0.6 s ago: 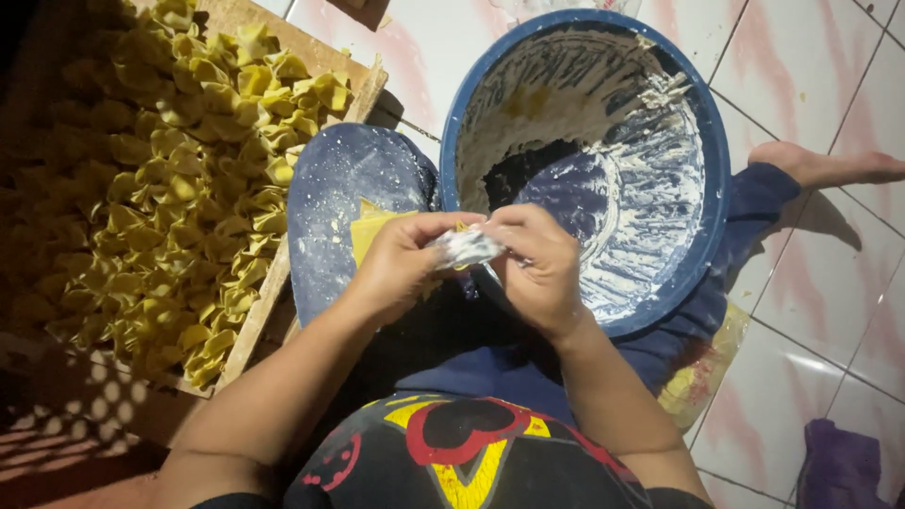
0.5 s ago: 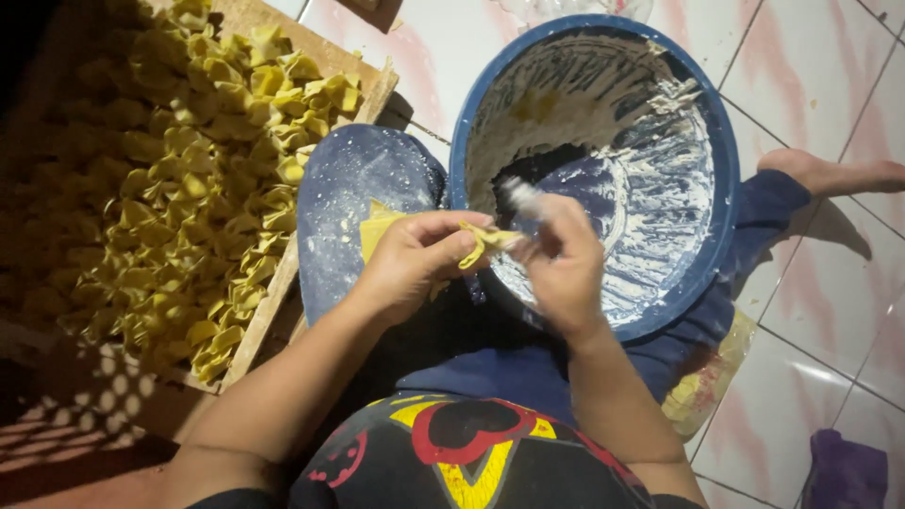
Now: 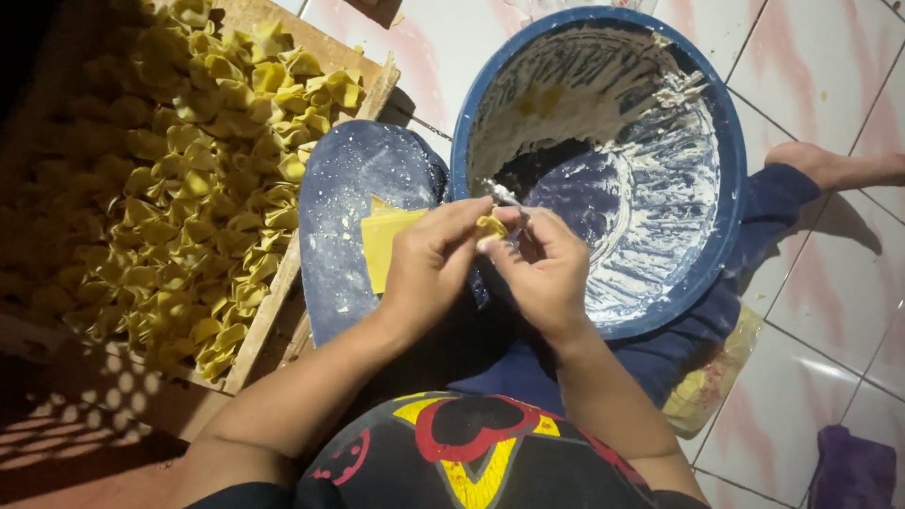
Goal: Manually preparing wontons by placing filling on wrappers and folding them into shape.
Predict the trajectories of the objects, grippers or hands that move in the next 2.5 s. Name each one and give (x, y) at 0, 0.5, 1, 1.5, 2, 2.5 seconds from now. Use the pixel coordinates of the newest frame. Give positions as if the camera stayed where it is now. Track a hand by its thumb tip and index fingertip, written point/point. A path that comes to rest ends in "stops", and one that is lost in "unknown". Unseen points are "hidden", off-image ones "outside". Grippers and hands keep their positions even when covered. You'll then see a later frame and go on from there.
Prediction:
metal fork coated with filling: (509, 202) (481, 210) (546, 161) (531, 173) (523, 173) (484, 200)
yellow wonton wrapper: (489, 229) (455, 238) hidden hidden hidden hidden
yellow wonton wrapper: (387, 245) (387, 245) (387, 245) (411, 228) (392, 202) (462, 189)
left hand: (482, 234)/(496, 204) (445, 234)/(455, 210) (414, 275)/(413, 255) (393, 244)/(400, 241) (366, 194)/(379, 186) (414, 171)/(444, 170)
right hand: (484, 244)/(497, 220) (497, 239)/(488, 222) (565, 183)/(558, 171) (548, 184)/(535, 179) (532, 183)/(520, 174) (512, 225)/(503, 204)

